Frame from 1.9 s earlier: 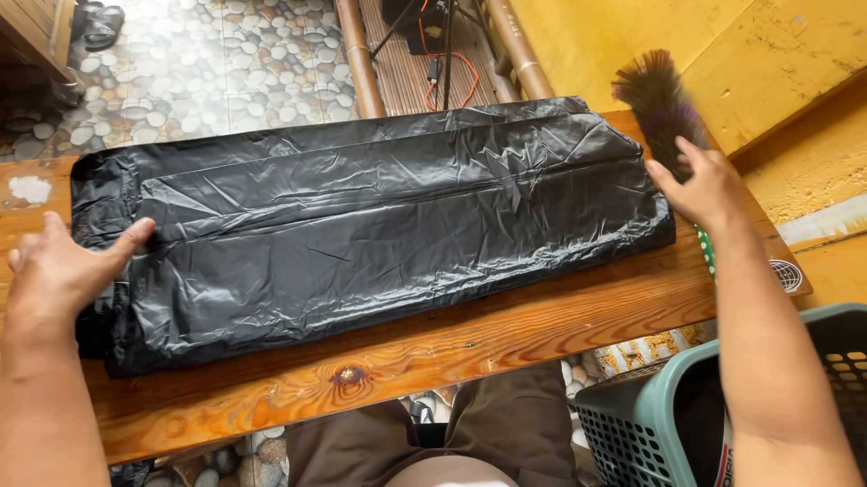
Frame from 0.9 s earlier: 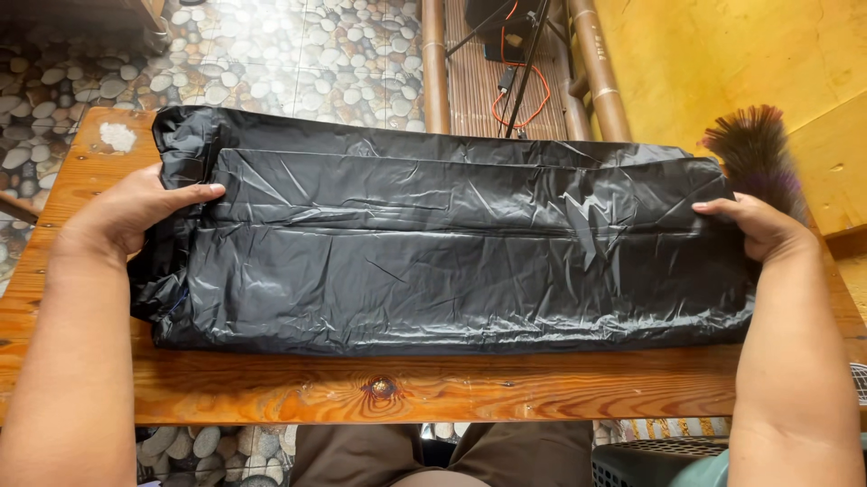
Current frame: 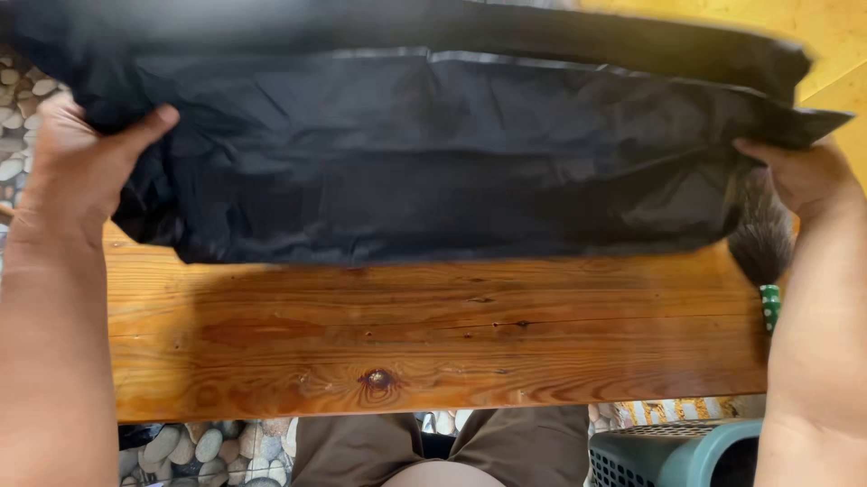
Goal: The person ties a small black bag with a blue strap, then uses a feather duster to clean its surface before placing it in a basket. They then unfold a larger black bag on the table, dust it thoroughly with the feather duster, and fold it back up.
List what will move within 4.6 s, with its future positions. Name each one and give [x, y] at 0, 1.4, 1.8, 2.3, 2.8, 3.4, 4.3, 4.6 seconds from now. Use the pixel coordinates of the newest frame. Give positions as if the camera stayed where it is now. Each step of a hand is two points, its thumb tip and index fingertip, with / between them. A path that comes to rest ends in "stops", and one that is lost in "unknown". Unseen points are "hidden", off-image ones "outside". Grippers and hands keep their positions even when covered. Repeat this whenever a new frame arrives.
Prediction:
large folded black bag: [440, 142] [447, 260] stops
feather duster with green handle: [761, 233] [761, 233] [761, 233] [771, 225] [359, 329] [246, 410] [614, 319] [570, 309]
left hand: [176, 113]/[157, 94] [359, 260]/[344, 204] [254, 235]/[229, 190] [229, 236]/[213, 200] [223, 230]/[211, 197] [177, 225]/[160, 188] [243, 261]/[232, 216] [241, 261]/[230, 216]
right hand: [739, 142]/[751, 128] [560, 254]/[567, 215] [744, 267]/[773, 243] [747, 268]/[739, 273] [408, 396]/[426, 338] [369, 449]/[347, 415] [576, 365]/[558, 376] [585, 355]/[582, 366]

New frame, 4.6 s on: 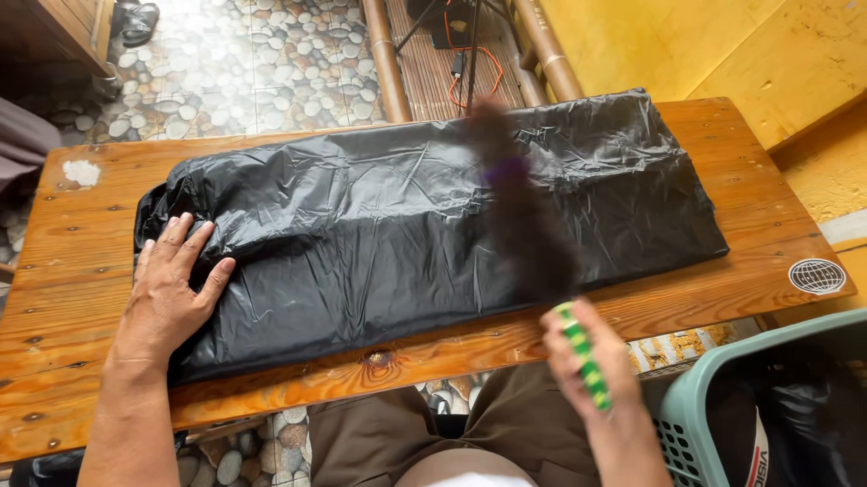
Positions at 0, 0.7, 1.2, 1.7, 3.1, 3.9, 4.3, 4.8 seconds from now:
feather duster with green handle: [534, 246] [449, 257] [364, 292] [511, 256] [566, 265] [718, 230] [406, 275] [445, 223]
left hand: [228, 268]/[210, 226] [181, 251]/[165, 211] [143, 249]/[133, 207] [217, 264]/[183, 223] [219, 264]/[182, 226] [216, 269]/[181, 230] [184, 250]/[157, 217] [228, 267]/[194, 224]
right hand: [572, 308]/[571, 320] [454, 345]/[447, 300] [398, 373]/[390, 325] [556, 309]/[557, 290] [606, 323]/[604, 289] [665, 301]/[664, 322] [454, 383]/[444, 353] [493, 280]/[478, 249]

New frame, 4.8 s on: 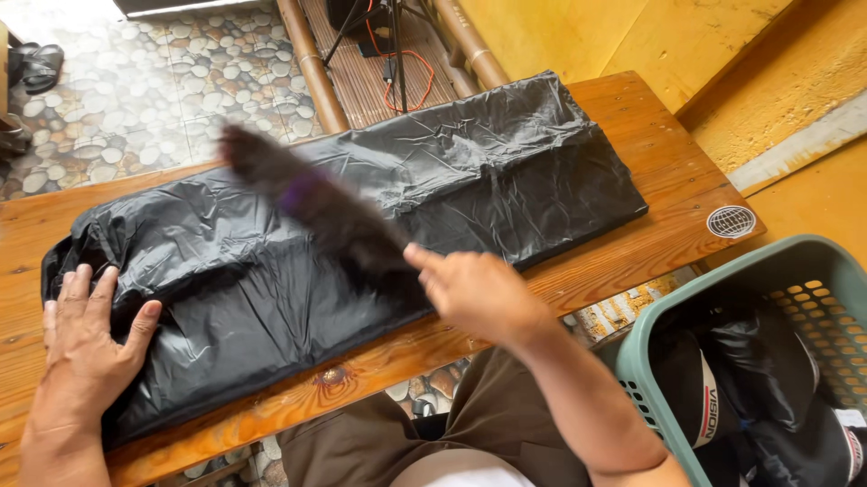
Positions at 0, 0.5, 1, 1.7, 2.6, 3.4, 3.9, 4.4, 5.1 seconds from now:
large folded black bag: [345, 264] [345, 264] [345, 264] [360, 255] [366, 269] [371, 270] [353, 234] [305, 92] [359, 246]
feather duster with green handle: [349, 230] [613, 120] [621, 107] stops
left hand: [156, 311]/[113, 273] [159, 315]/[116, 274] [104, 284]/[31, 285] [132, 261]/[103, 291] [116, 286]/[117, 278] [123, 284]/[133, 280] [82, 243]/[70, 229] outside [14, 356]/[28, 309]
right hand: [428, 276]/[411, 248] [649, 175]/[652, 169] [662, 156]/[685, 131] [575, 135]/[579, 137] [590, 152]/[594, 155] [598, 155]/[599, 157] [595, 140]/[592, 125] [669, 56]/[666, 23] [631, 129]/[621, 112]

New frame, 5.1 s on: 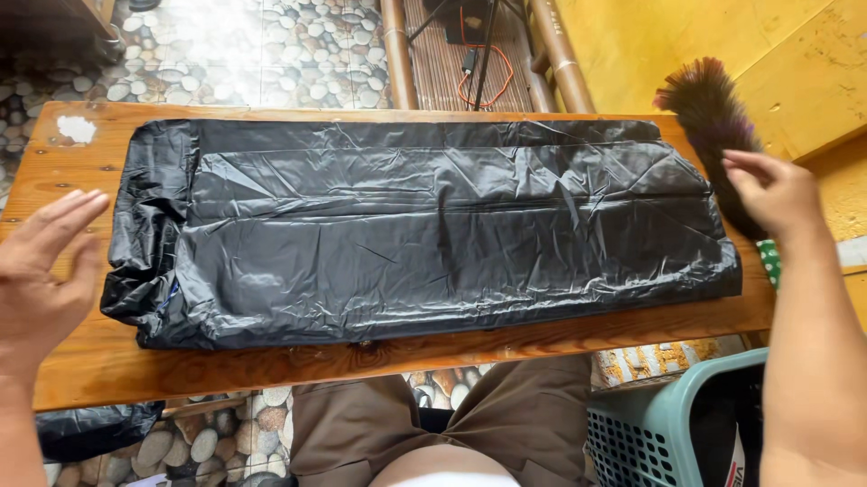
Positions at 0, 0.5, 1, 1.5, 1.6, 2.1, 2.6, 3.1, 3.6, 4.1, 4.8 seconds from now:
large folded black bag: [423, 227] [423, 227] [423, 227] [399, 225] [395, 227] [416, 230] [401, 226] stops
feather duster with green handle: [725, 152] [725, 152] [725, 152] [725, 152] [725, 152] [725, 152] [725, 152] [725, 152] [725, 152] [741, 171] [645, 222]
left hand: [96, 245]/[118, 205] [298, 305]/[278, 270] [269, 316]/[228, 271] [269, 317]/[225, 273] [269, 317]/[225, 273] [280, 299]/[227, 243] [333, 355]/[303, 272] [341, 365]/[311, 263] [409, 334]/[408, 268] stops
right hand: [729, 175]/[722, 156] [472, 186]/[475, 137] [448, 173]/[460, 148] [488, 178]/[477, 144] [493, 187]/[486, 173] [480, 263]/[466, 266] [508, 324]/[498, 262] [558, 332]/[566, 263] [661, 252]/[655, 230] [778, 258]/[798, 264] [682, 345]/[688, 300]

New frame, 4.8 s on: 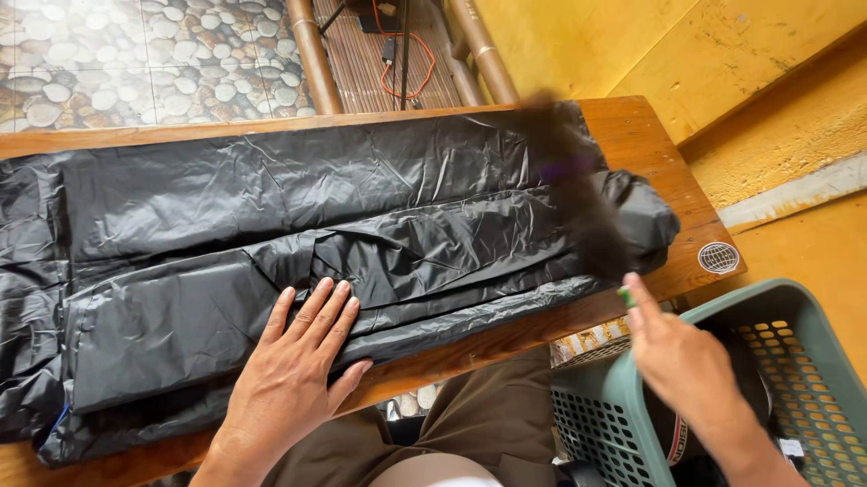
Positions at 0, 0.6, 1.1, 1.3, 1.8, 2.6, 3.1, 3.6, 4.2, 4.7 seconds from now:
large folded black bag: [345, 257] [345, 257] [345, 257] [345, 257] [345, 257] [345, 257] [345, 257] [345, 257] [367, 249] [367, 243]
feather duster with green handle: [583, 210] [471, 244] [162, 333] [78, 388] [21, 418] [416, 279] [574, 207] [660, 152] [677, 164] [677, 164]
left hand: [369, 361]/[357, 297] [369, 357]/[345, 293] [370, 354]/[326, 330] [365, 358]/[323, 301] [361, 354]/[321, 303] [370, 356]/[327, 298] [367, 359]/[327, 297] [355, 336]/[325, 278] [299, 279]/[312, 254] [298, 212]/[292, 153]
right hand: [628, 321]/[627, 277] [558, 355]/[550, 299] [430, 345]/[399, 291] [371, 384]/[332, 336] [401, 396]/[362, 348] [550, 362]/[536, 316] [633, 284]/[632, 245] [685, 228]/[705, 220] [582, 249]/[558, 189] [561, 154]/[564, 126]

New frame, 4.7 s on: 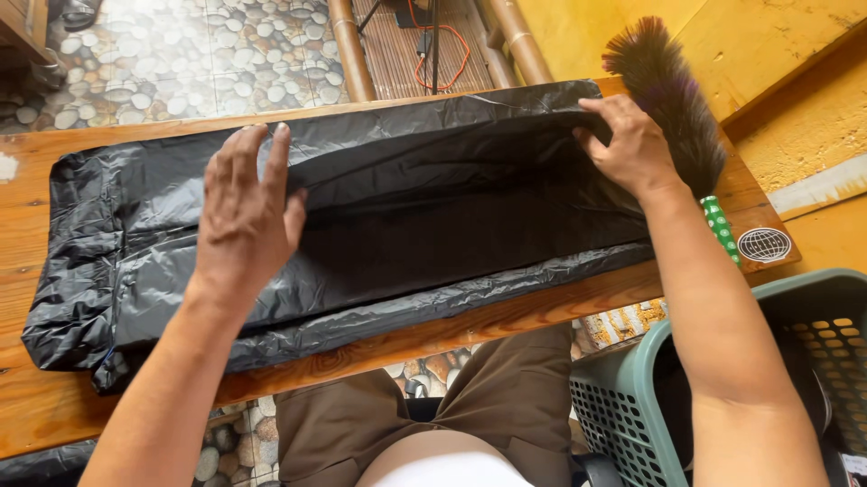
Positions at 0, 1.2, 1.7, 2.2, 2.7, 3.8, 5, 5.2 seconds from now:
large folded black bag: [366, 223] [352, 225] [354, 223] [352, 230] [352, 230] [352, 230] [314, 232] [313, 226]
left hand: [302, 194]/[291, 139] [249, 286]/[253, 260] [220, 209]/[184, 176] [225, 215]/[207, 175] [231, 225]/[210, 188] [177, 267]/[199, 253] [153, 427]/[151, 309] [136, 385]/[133, 294]
right hand: [575, 137]/[578, 108] [526, 294]/[499, 226] [564, 161]/[558, 122] [510, 148]/[515, 108] [510, 156]/[515, 129] [513, 299]/[475, 243] [502, 224]/[485, 218] [496, 221]/[488, 206]

